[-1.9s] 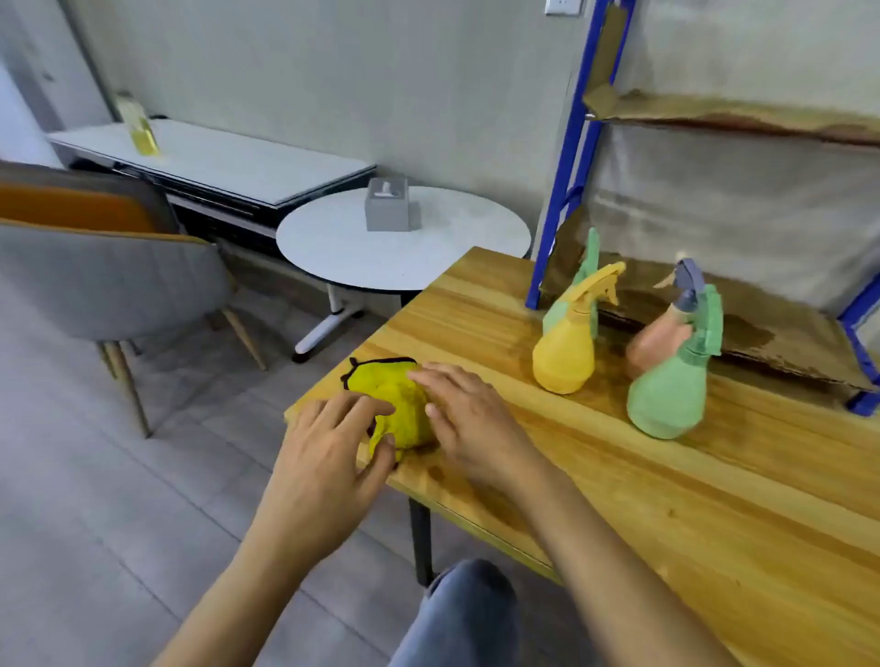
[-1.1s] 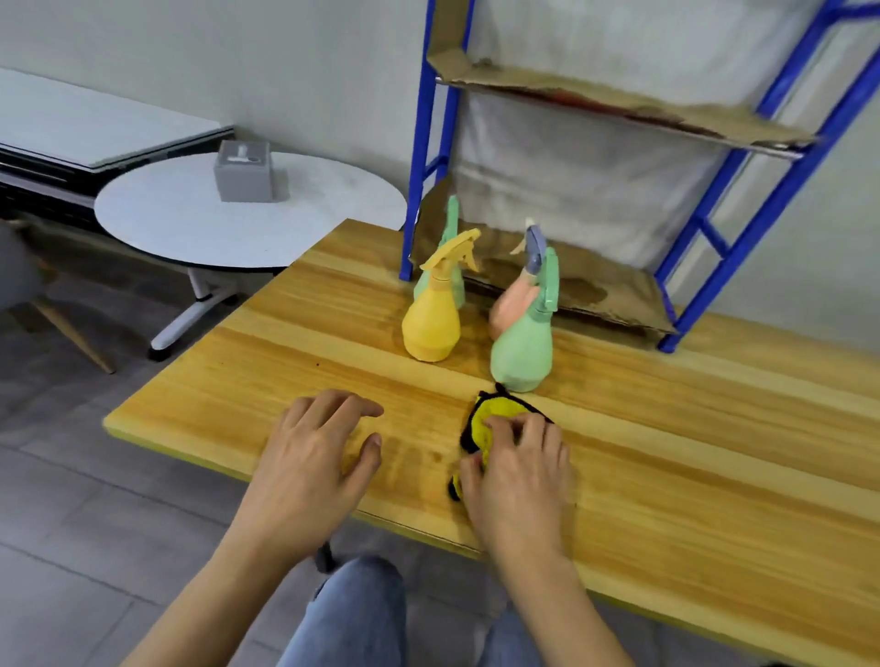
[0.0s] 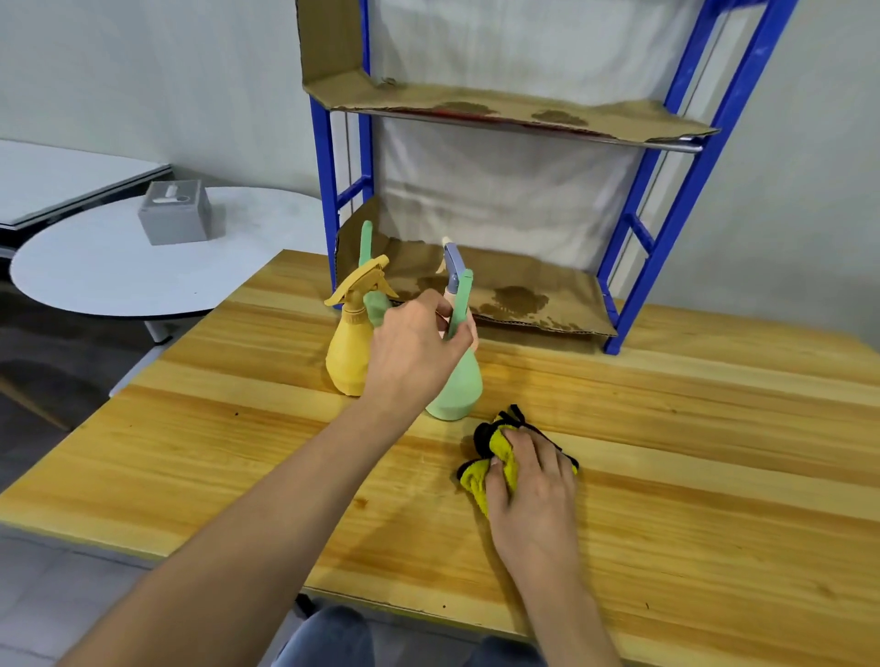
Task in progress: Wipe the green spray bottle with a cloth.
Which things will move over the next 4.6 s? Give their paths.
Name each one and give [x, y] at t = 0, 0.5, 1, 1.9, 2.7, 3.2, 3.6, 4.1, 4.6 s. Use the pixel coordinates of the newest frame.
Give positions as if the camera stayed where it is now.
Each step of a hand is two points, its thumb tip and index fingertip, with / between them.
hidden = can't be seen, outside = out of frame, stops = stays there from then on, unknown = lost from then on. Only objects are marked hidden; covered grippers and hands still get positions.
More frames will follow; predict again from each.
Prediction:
yellow cloth with black trim: [503, 457] [551, 370] [502, 376] [527, 362] [569, 407] [535, 430] [551, 294] [469, 358] [430, 374]
green spray bottle: [458, 369] [456, 406] [446, 412] [455, 417] [458, 418] [456, 417] [458, 421] stops
left hand: [466, 319]/[450, 310] [448, 350]/[458, 341] [457, 370]/[462, 351] [463, 375]/[469, 357] [465, 376]/[471, 358] [462, 378]/[468, 361] [474, 398]/[463, 357] [476, 465]/[450, 393] [476, 464]/[452, 396]
right hand: [499, 461]/[504, 433] [564, 358]/[564, 341] [483, 358]/[487, 342] [543, 332]/[535, 329] [562, 389]/[564, 375] [532, 420]/[533, 401] [517, 306]/[519, 262] [451, 384]/[435, 337] [419, 387]/[413, 339]

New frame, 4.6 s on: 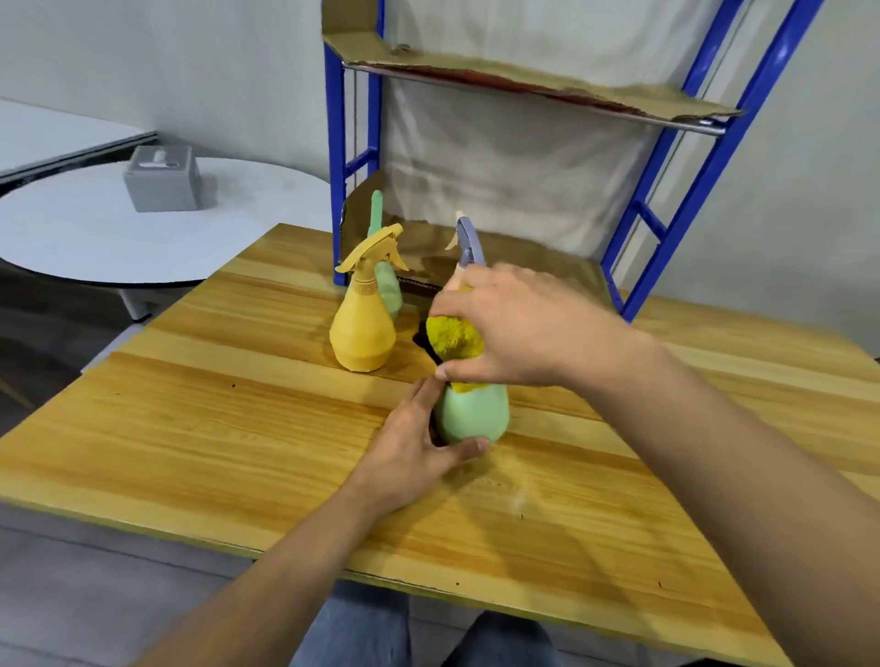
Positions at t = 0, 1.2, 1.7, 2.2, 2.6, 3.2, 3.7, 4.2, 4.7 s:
yellow cloth with black trim: [452, 344] [530, 287] [579, 324] [557, 370] [569, 304] [461, 338] [554, 361] [551, 457] [505, 385]
left hand: [491, 442]/[466, 372] [492, 447]/[464, 366] [492, 448]/[464, 366] [494, 448]/[466, 367] [494, 447]/[466, 365] [491, 444]/[463, 363] [492, 448]/[465, 368] [502, 432]/[460, 363] [477, 372]/[488, 354]
right hand: [442, 356]/[434, 308] [499, 287]/[512, 283] [588, 292]/[567, 298] [535, 358]/[542, 333] [529, 325]/[534, 284] [453, 346]/[439, 311] [554, 336]/[565, 315] [534, 481]/[559, 427] [494, 396]/[520, 353]

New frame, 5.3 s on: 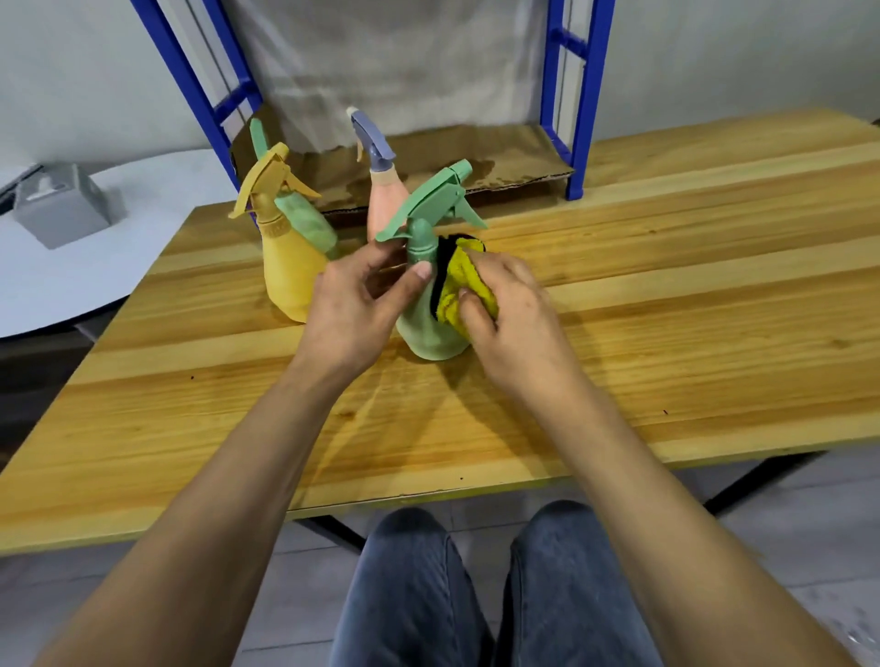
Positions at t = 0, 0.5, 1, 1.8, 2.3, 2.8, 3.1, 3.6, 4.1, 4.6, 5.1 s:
yellow cloth with black trim: [462, 282] [477, 304] [491, 307] [466, 276] [468, 280] [483, 293] [472, 277] [503, 317] [501, 295] [483, 314] [477, 294]
left hand: [426, 267]/[422, 247] [427, 264]/[423, 240] [432, 266]/[425, 242] [419, 299]/[419, 247] [423, 298]/[414, 246] [428, 297]/[412, 246] [427, 297]/[413, 246] [439, 300]/[413, 266] [434, 321]/[412, 264] [445, 335]/[411, 284] [447, 333]/[410, 283]
right hand: [464, 298]/[463, 258] [481, 312]/[483, 279] [489, 336]/[495, 292] [462, 289]/[466, 243] [472, 296]/[470, 256] [476, 321]/[481, 280] [472, 296]/[473, 255] [508, 332]/[515, 282] [496, 287]/[497, 247] [484, 328]/[479, 291] [473, 291]/[467, 262]

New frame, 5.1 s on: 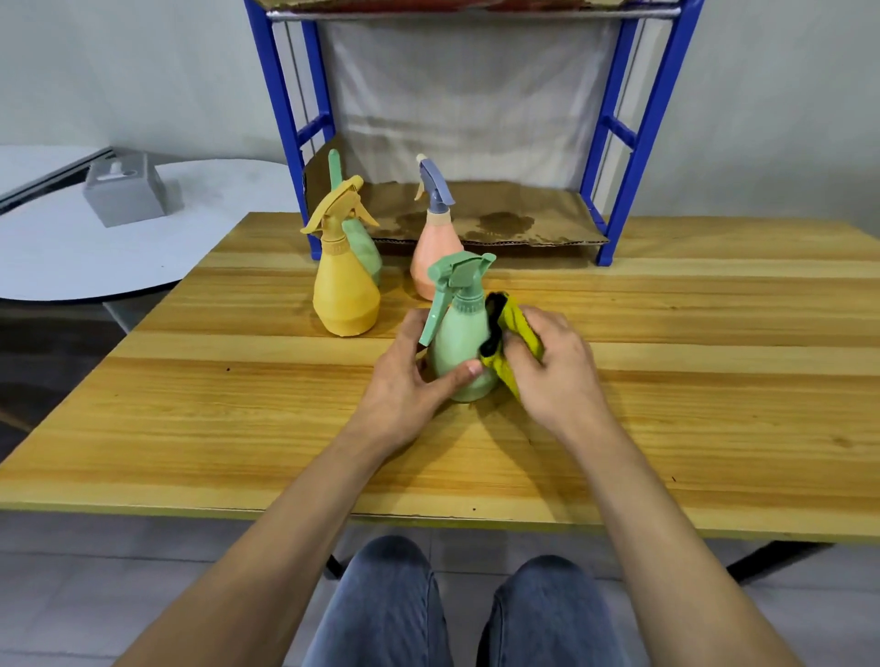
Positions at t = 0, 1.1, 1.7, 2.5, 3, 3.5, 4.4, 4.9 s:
yellow cloth with black trim: [509, 337] [512, 354] [509, 351] [521, 351] [525, 346] [512, 370] stops
green spray bottle: [462, 337] [471, 339] [464, 343] [468, 342] [471, 350] [467, 315] [467, 332] [461, 352]
left hand: [478, 368]/[451, 316] [477, 342]/[470, 294] [467, 347]/[452, 303] [472, 348]/[453, 300] [469, 375]/[465, 306] [482, 340]/[442, 282] [493, 359]/[449, 311] [450, 381]/[439, 328]
right hand: [507, 334]/[504, 306] [519, 360]/[523, 329] [510, 359]/[507, 328] [522, 371]/[522, 324] [524, 374]/[526, 318] [513, 390]/[511, 339] [506, 389]/[523, 344] [511, 388]/[523, 340]

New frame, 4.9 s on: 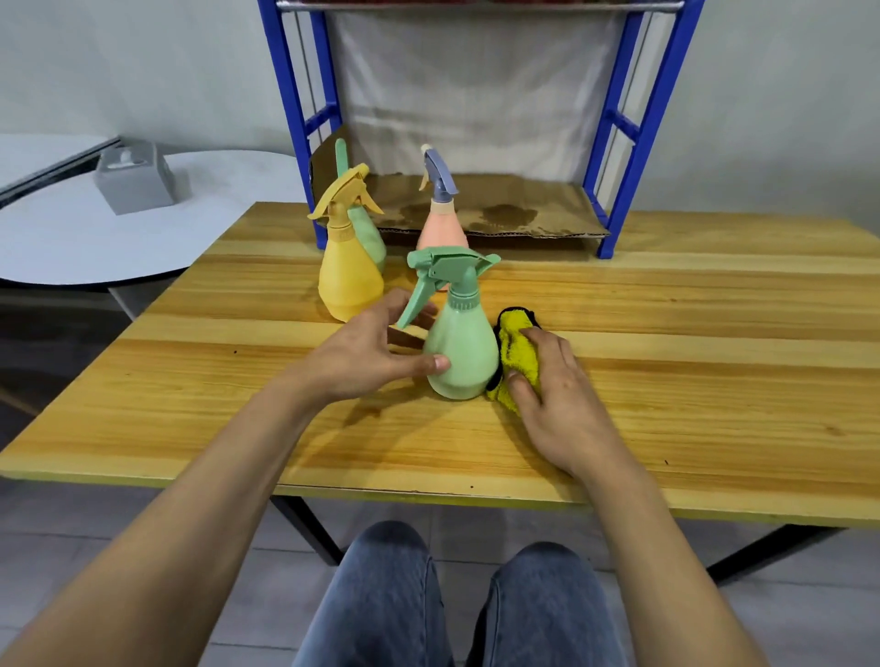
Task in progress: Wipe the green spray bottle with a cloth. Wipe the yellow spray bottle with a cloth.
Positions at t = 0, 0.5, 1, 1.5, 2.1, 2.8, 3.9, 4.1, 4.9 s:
yellow cloth with black trim: [516, 356] [512, 356] [512, 347] [507, 355] [521, 361] [587, 355] [615, 348] [584, 350] [538, 356]
green spray bottle: [462, 334] [472, 308] [467, 330] [468, 312] [466, 311] [508, 294] [589, 216] stops
yellow spray bottle: [348, 264] [348, 264] [348, 264] [348, 264] [348, 264] [348, 264] [348, 264] [348, 264] [382, 304]
left hand: [451, 363]/[441, 313] [499, 341]/[446, 303] [460, 374]/[450, 313] [496, 356]/[447, 296] [480, 319]/[452, 278] [508, 323]/[478, 264] [532, 293]/[524, 256] [434, 289]/[425, 267] [395, 262]/[369, 253]
right hand: [510, 373]/[523, 326] [507, 372]/[524, 331] [502, 365]/[517, 324] [496, 385]/[513, 354] [531, 364]/[542, 326] [583, 370]/[599, 337] [608, 358]/[646, 329] [570, 362]/[604, 329] [545, 350]/[553, 322]

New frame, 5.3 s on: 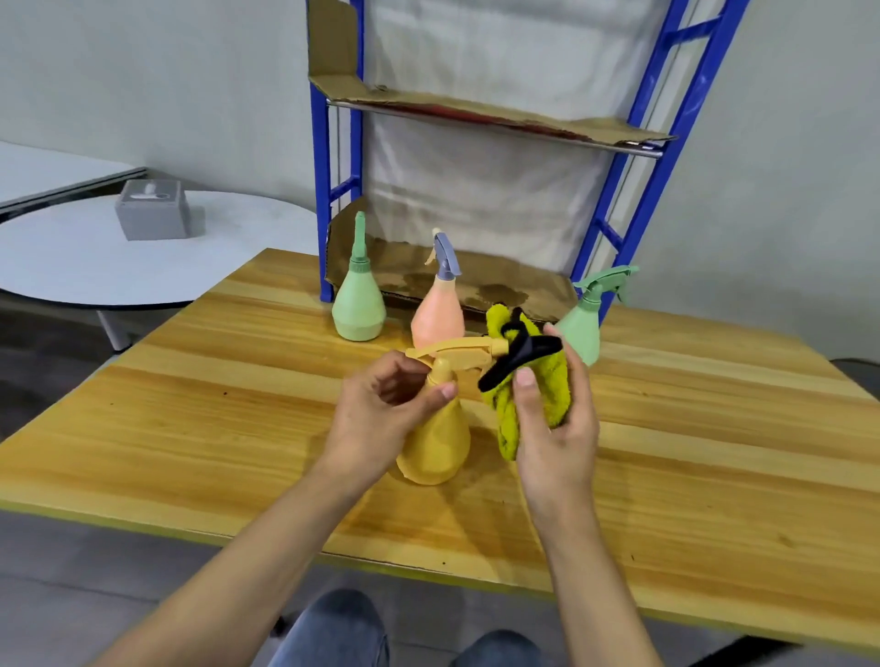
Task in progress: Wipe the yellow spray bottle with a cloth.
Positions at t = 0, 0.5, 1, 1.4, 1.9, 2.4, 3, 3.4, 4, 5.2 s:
yellow cloth with black trim: [525, 374] [505, 387] [558, 393] [506, 391] [455, 357] [453, 343] [406, 359] [484, 308] [553, 327] [534, 442]
yellow spray bottle: [436, 426] [441, 426] [437, 428] [440, 428] [440, 425] [445, 421] [444, 420] [448, 419] [445, 419] [448, 410]
left hand: [454, 398]/[437, 388] [459, 394]/[443, 384] [453, 394]/[438, 385] [453, 397]/[440, 384] [459, 456]/[432, 386] [458, 466]/[425, 385] [460, 464]/[425, 387] [459, 466]/[422, 385] [461, 466]/[427, 385] [446, 392]/[460, 356]
right hand: [513, 379]/[537, 334] [486, 383]/[491, 364] [537, 384]/[545, 373] [492, 391]/[504, 377] [438, 387]/[422, 314] [431, 348]/[438, 333] [406, 369]/[402, 337] [449, 334]/[463, 312] [552, 314]/[551, 308] [523, 445]/[533, 403]

